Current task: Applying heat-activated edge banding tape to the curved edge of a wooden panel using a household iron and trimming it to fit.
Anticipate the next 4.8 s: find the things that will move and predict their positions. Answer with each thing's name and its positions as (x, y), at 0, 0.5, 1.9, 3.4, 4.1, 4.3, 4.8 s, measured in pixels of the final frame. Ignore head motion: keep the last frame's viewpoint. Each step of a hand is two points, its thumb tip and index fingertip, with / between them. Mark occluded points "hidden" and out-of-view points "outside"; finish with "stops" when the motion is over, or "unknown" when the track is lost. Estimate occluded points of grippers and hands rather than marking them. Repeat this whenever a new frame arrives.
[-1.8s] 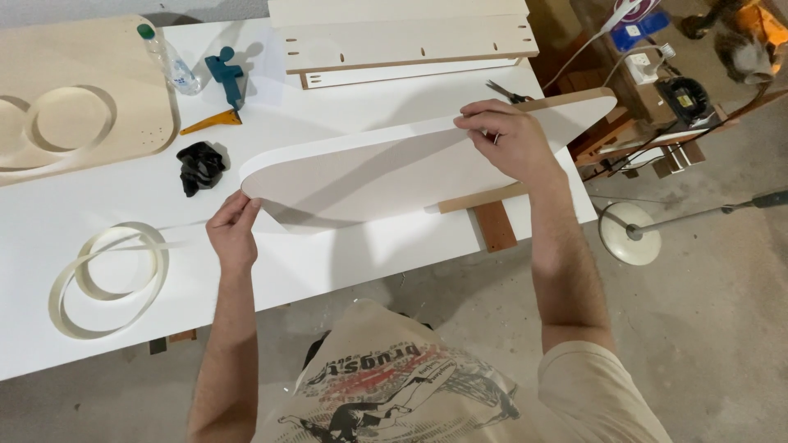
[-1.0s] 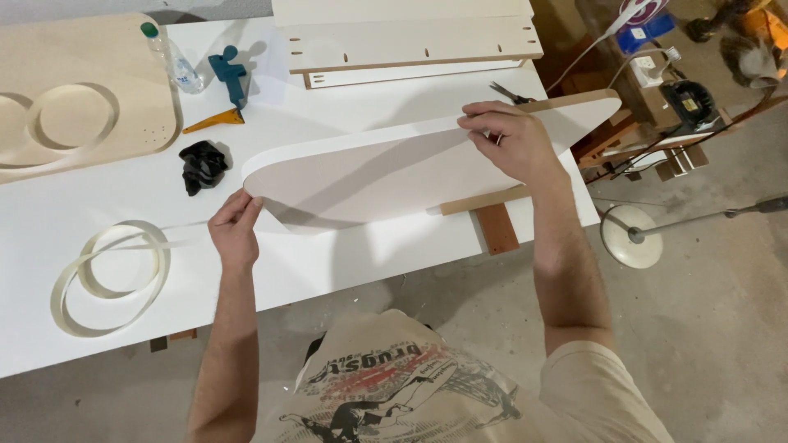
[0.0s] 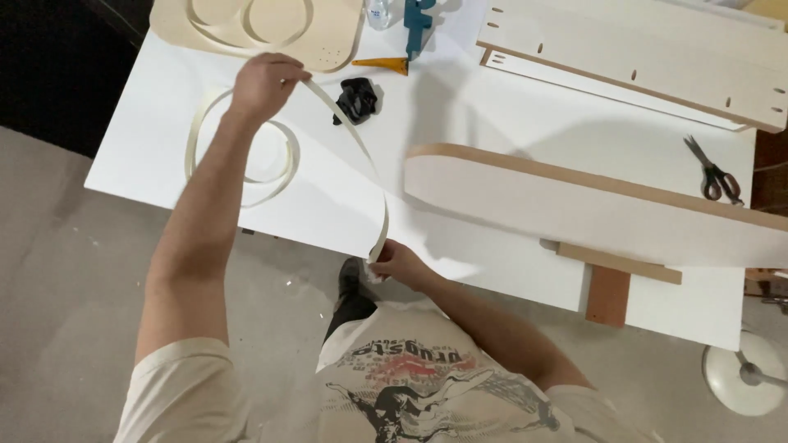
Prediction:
white edge banding strip: (308, 84) (279, 144) stops
left hand: (295, 74)/(309, 75) (339, 112)/(350, 110) (416, 273)/(404, 277) (702, 329)/(693, 339) (738, 317)/(722, 315) (772, 318)/(772, 306) outside
right hand: (368, 268)/(369, 257) (363, 246)/(373, 248) (495, 341)/(485, 346) outside outside outside outside

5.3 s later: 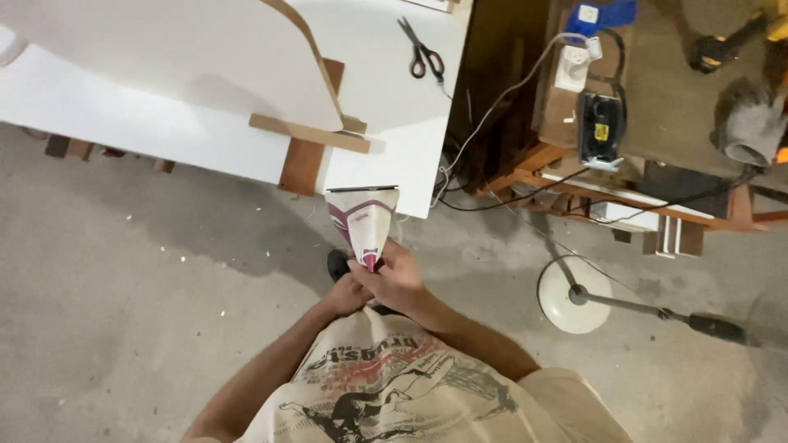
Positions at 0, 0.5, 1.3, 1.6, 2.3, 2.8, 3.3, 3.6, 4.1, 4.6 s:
white panel with rounded corners: (185, 55) (185, 55) (185, 55) (185, 55) (218, 39) (218, 35) (218, 35) (220, 36) (229, 19) (232, 21)
white and purple iron: (363, 221) (278, 224) (200, 143) (202, 137) (227, 132) (248, 132) (258, 136) (284, 137) stops
cross-shaped wooden stand: (308, 139) (308, 139) (308, 139) (309, 136) (339, 100) (325, 87) (314, 83) (314, 83) (314, 83) (331, 90)
left hand: (381, 292)/(377, 280) (291, 275)/(290, 271) (218, 173)/(214, 169) (228, 175)/(227, 169) (251, 171)/(246, 172) (264, 170)/(261, 162) (114, 105)/(73, 84) (133, 104)/(120, 97) (136, 81)/(126, 70) (211, 128)/(213, 112)
right hand: (351, 260)/(360, 257) (286, 255)/(300, 252) (216, 173)/(225, 167) (275, 173)/(300, 153) (328, 149)/(346, 121) (315, 149)/(325, 126) (262, 166)/(284, 162) (286, 171)/(306, 161) (290, 170)/(305, 164) (347, 160)/(354, 149)

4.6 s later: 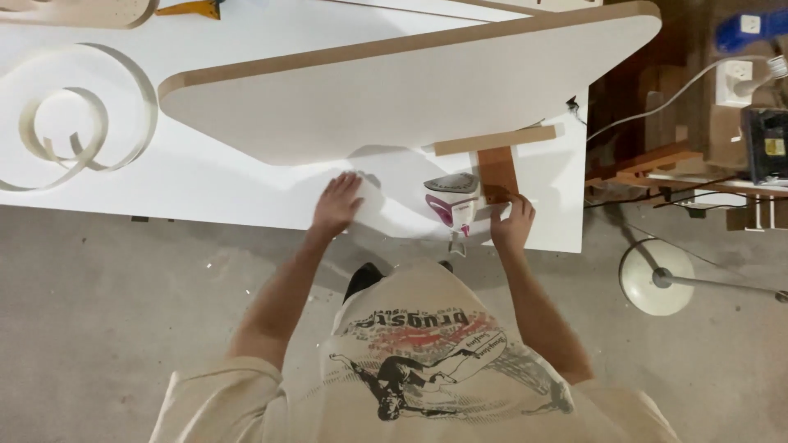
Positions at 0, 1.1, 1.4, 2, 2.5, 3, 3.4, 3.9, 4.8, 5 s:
black power sander: (767, 145) (767, 145) (767, 145) (618, 192) (550, 213) (526, 229) (527, 246) (578, 319) (535, 247) (529, 250)
wooden board with power sockets: (745, 84) (745, 84) (745, 84) (745, 84) (763, 100) (748, 130) (717, 238) (615, 321) (588, 215) (585, 210)
left hand: (355, 196)/(352, 179) (351, 285)/(341, 295) (395, 284)/(387, 292) (559, 242)/(539, 239) (564, 221)/(546, 223) (539, 238)/(522, 239) (529, 252)/(517, 249) (567, 319)/(572, 309) (536, 253)/(521, 242) (529, 252)/(516, 246)
right hand: (497, 208)/(508, 198) (690, 193)/(682, 200) (736, 158)/(734, 174) (634, 210)/(642, 205) (770, 153)/(738, 164) (740, 183)/(722, 183) (707, 294)/(696, 287) (614, 379)/(607, 370) (579, 260)/(563, 257) (578, 255)/(562, 253)

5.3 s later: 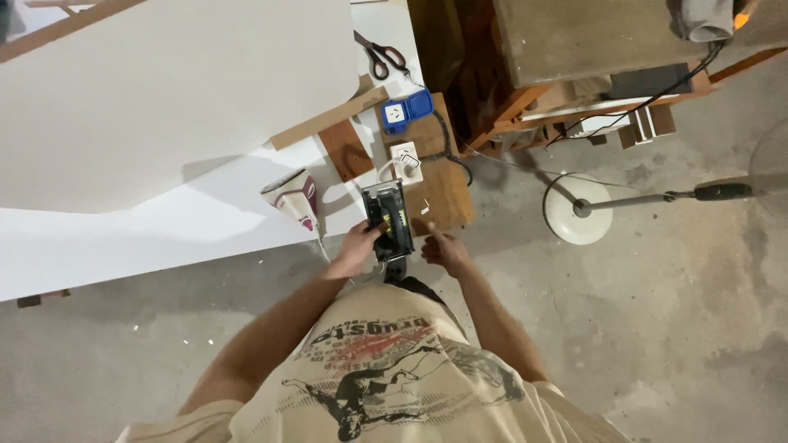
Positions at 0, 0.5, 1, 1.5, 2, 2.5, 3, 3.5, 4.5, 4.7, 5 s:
white panel with rounded corners: (172, 98) (172, 98) (172, 98) (172, 98) (172, 98) (172, 98) (181, 125) (148, 139) (79, 153) stops
black power sander: (388, 220) (445, 201) (435, 205) stops
left hand: (385, 228)/(382, 231) (426, 222)/(412, 220) (309, 313)/(304, 319) (290, 335)/(290, 341) (270, 398)/(271, 421) (51, 257)/(11, 247) (36, 226)/(33, 229) (21, 241)/(4, 237) outside outside outside
right hand: (429, 222)/(425, 238) (441, 213)/(457, 206) (461, 196)/(466, 185) (470, 197)/(470, 190) (371, 296)/(381, 299) (323, 96)/(331, 62) (317, 69)/(340, 33) (294, 90)/(315, 51) (103, 279)/(108, 285) (55, 290)/(71, 297) outside

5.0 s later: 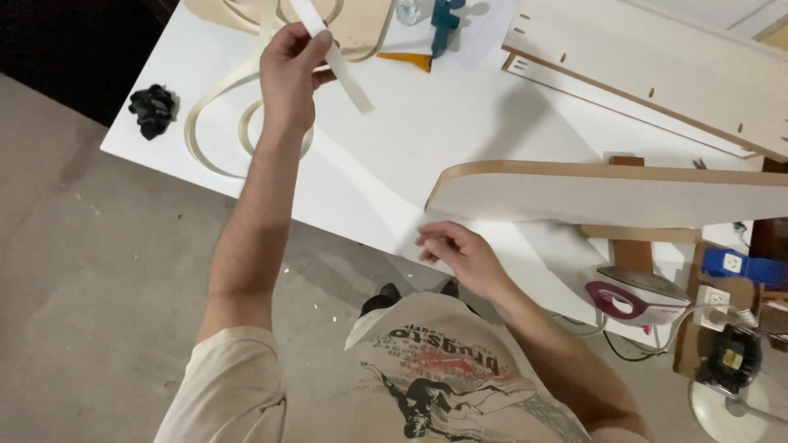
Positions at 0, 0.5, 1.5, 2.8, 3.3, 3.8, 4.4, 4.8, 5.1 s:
white edge banding strip: (234, 86) (254, 115) (372, 148) (434, 158) (431, 150) (391, 138) (348, 64) stops
white sheet of paper: (483, 34) (483, 34) (483, 34) (483, 34) (483, 34) (483, 34) (478, 29) (472, 42) (464, 42)
left hand: (326, 38)/(324, 41) (316, 89)/(315, 94) (468, 171)/(478, 157) (507, 176)/(514, 169) (503, 175)/(508, 170) (452, 77)/(451, 82) (468, 101)/(461, 77) (456, 94)/(454, 76) (441, 90)/(443, 93)
right hand: (429, 244)/(421, 233) (412, 198)/(417, 180) (622, 173)/(625, 155) (674, 184)/(675, 178) (682, 187)/(678, 181) (689, 186)/(675, 177) (699, 186)/(678, 182) (698, 185)/(678, 183) (696, 179)/(682, 176)

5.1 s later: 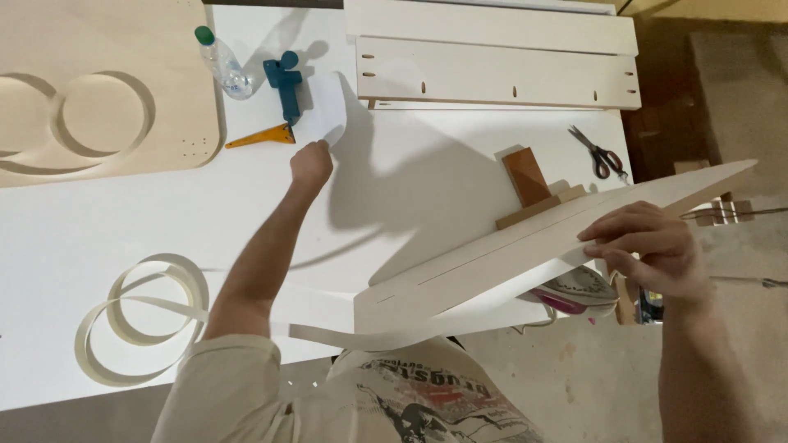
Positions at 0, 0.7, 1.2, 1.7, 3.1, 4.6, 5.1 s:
white edge banding strip: (197, 316) (336, 435) (323, 436) outside (318, 437) outside (312, 431)
white sheet of paper: (320, 108) (605, 285) (573, 244) (574, 263) (553, 276) (506, 323) (533, 288)
left hand: (320, 158)/(323, 158) (525, 295)/(571, 288) (447, 305)/(473, 292) (506, 323)/(501, 266) (466, 338)/(478, 338) (423, 338)/(414, 338) (487, 285)/(484, 281)
right hand: (604, 255)/(590, 249) (598, 242)/(593, 246) (578, 233)/(586, 227) (586, 246)/(582, 242) (568, 224)/(572, 225) (534, 269)/(523, 265) (561, 257)/(554, 252)

